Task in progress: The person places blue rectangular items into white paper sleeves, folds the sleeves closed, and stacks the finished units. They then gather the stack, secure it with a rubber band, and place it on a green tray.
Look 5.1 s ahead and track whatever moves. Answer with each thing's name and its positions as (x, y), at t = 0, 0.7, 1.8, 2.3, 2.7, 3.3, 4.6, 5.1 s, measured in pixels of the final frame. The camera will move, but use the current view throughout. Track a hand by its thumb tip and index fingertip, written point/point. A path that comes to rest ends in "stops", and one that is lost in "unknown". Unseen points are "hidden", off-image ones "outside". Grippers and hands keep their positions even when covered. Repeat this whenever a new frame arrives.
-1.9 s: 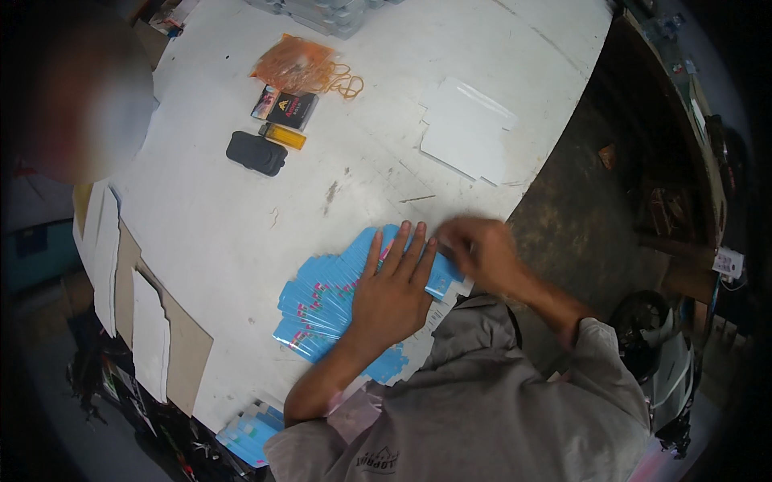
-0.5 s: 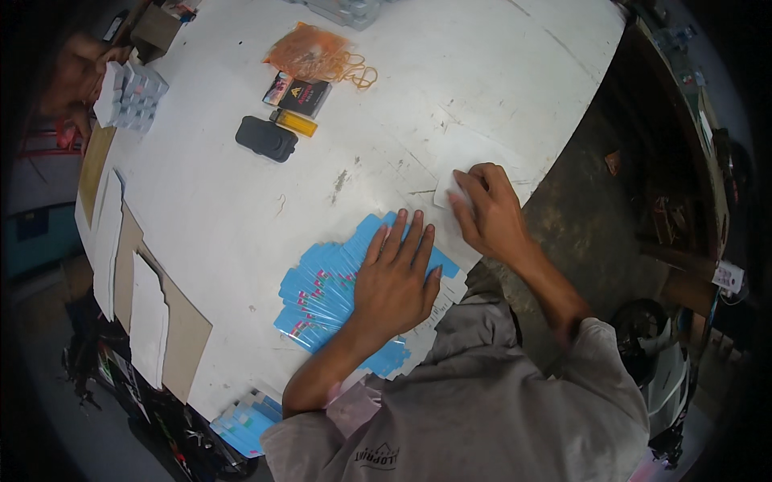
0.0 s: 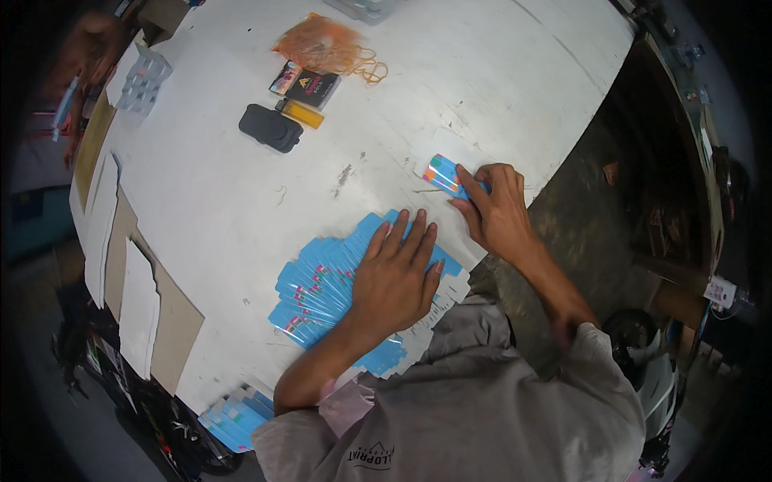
stack of flat blue cartons: (352, 289) (333, 291) (337, 302) (333, 302) (332, 308) (305, 258) (348, 306) (342, 301)
left hand: (435, 267)/(431, 227) (392, 295)/(389, 252) (376, 292)/(315, 258) (315, 298)/(251, 296) (299, 339)/(282, 343) (360, 296)/(298, 277) (371, 319)/(331, 278) (261, 300)/(314, 274)
right hand: (470, 188)/(461, 164) (396, 308)/(380, 219) (353, 289)/(319, 236) (341, 291)/(316, 230) (343, 294)/(318, 233) (376, 237)/(324, 211) (375, 335)/(338, 276) (363, 373)/(310, 329)

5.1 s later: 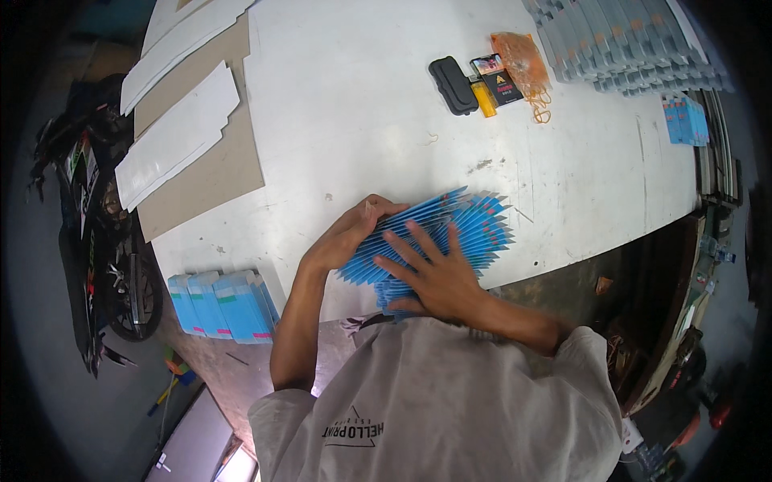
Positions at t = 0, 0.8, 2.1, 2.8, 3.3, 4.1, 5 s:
stack of flat blue cartons: (425, 247) (422, 252) (417, 229) (421, 238) (423, 266) (417, 250) (422, 272)
left hand: (373, 205)/(404, 211) (385, 227)/(400, 209) (380, 215)/(358, 159) (392, 248)/(351, 186) (389, 297)/(366, 230) (395, 268)/(356, 211) (392, 303)/(368, 241)
right hand: (389, 313)/(377, 253) (437, 248)/(443, 184) (465, 196)/(456, 149) (495, 251)/(469, 175) (488, 301)/(464, 230) (482, 261)/(459, 199) (495, 289)/(469, 247)

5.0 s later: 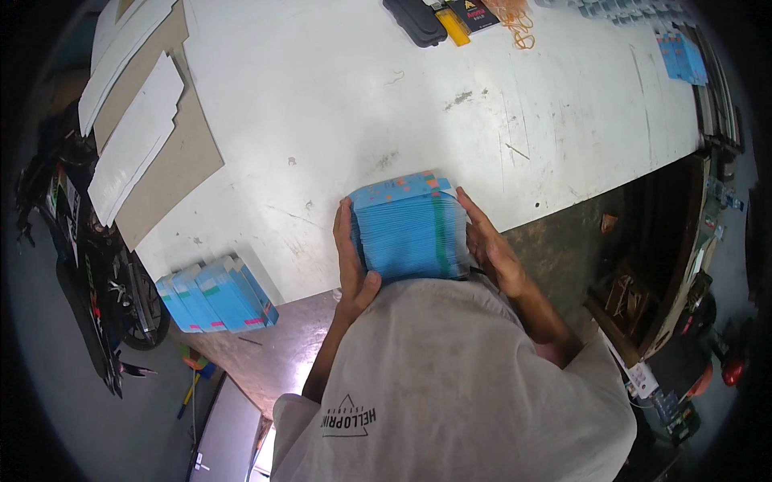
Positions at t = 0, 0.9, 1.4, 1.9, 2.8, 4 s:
left hand: (379, 270)/(344, 203) (369, 270)/(340, 201) (376, 271)/(339, 203) (379, 273)/(344, 199) (382, 228)/(374, 188) (408, 257)/(377, 188)
right hand: (493, 242)/(460, 195) (490, 233)/(454, 182) (490, 229)/(456, 184) (504, 220)/(457, 175) (477, 219)/(458, 182) (453, 226)/(457, 178)

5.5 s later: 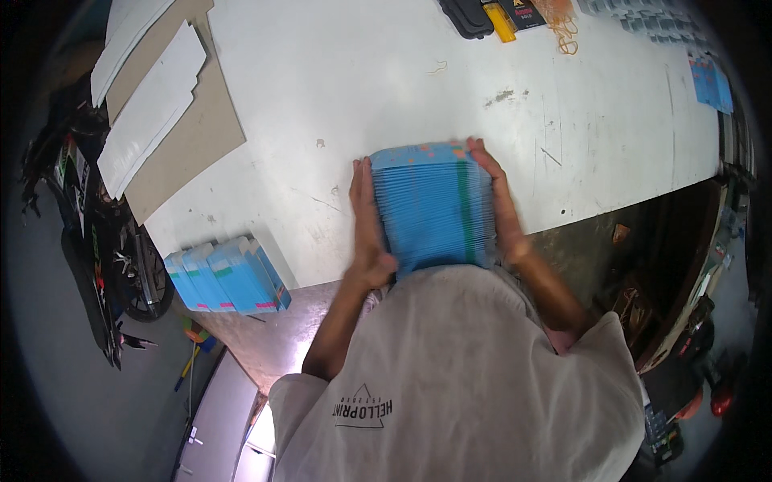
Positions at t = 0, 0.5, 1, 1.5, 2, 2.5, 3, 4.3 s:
stack of flat blue cartons: (432, 208) (437, 219) (434, 229) (432, 229) (427, 180) (428, 168) (419, 154) (415, 164)
left hand: (403, 260)/(353, 158) (372, 310)/(370, 196) (392, 256)/(395, 197) (407, 261)/(393, 211) (402, 210)/(400, 151) (416, 190)/(413, 131) (411, 179)/(402, 136) (404, 181)/(396, 133)
right hand: (505, 225)/(472, 146) (518, 280)/(486, 177) (481, 252)/(462, 191) (473, 246)/(458, 198) (466, 195)/(445, 146) (443, 195)/(427, 133) (438, 177)/(415, 120) (455, 191)/(435, 173)

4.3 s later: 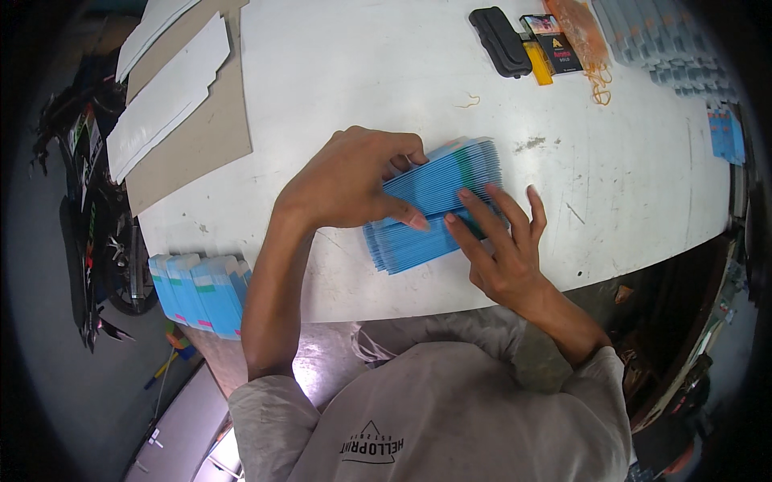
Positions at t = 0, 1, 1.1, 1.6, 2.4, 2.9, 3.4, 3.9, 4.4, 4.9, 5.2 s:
stack of flat blue cartons: (432, 205) (479, 196) (477, 197) (463, 185) (449, 203) (443, 200) (369, 190) (409, 219) (419, 222) (418, 217) (386, 202)
rubber band: hidden hidden hidden hidden (590, 100) (567, 120) (527, 154) (450, 217) (446, 254) (434, 251) (408, 244)
left hand: (417, 223)/(416, 168) (441, 209)/(430, 183) (445, 206)/(432, 182) (480, 229)/(435, 169) (425, 231)/(432, 170) (431, 231)/(418, 168) (394, 249)/(361, 179) (422, 274)/(378, 198) (433, 277)/(389, 192) (434, 279)/(385, 191) (419, 262)/(379, 181)
right hand: (471, 240)/(452, 218) (495, 253)/(488, 217) (483, 246)/(477, 211) (471, 255)/(489, 224) (604, 107)/(606, 102) (544, 207)/(543, 193) (456, 280)/(439, 270) (437, 292)/(433, 148) (419, 300)/(421, 177) (422, 284)/(425, 166) (416, 295)/(425, 183)

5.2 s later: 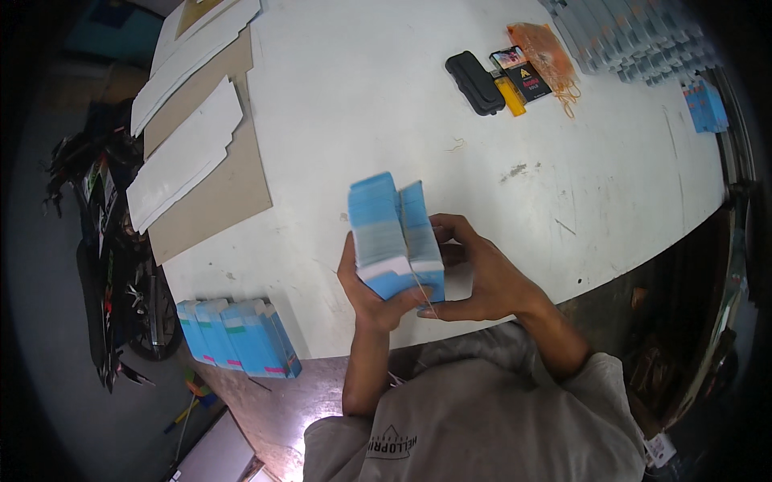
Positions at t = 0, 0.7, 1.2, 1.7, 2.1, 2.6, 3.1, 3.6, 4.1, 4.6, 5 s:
stack of flat blue cartons: (393, 241) (413, 214) (420, 232) (437, 236) (443, 236) (435, 233) (441, 231) (439, 231) (453, 215) (452, 218) (465, 202)
left hand: (426, 289)/(386, 224) (429, 245)/(390, 192) (353, 301)/(319, 201) (339, 331)/(316, 214) (351, 324)/(326, 211) (353, 326)/(340, 205) (459, 246)/(418, 194) (466, 255)/(422, 191) (459, 252)/(427, 196) (465, 253)/(436, 203) (475, 244)/(436, 196)
right hand: (428, 318)/(425, 221) (521, 238)/(526, 192) (478, 256)/(460, 173) (529, 235)/(521, 177) (500, 251)/(497, 179) (517, 218)/(502, 172) (455, 267)/(448, 256) (444, 293)/(439, 284) (462, 262)/(455, 261) (452, 274)/(445, 270) (456, 284)/(449, 279)

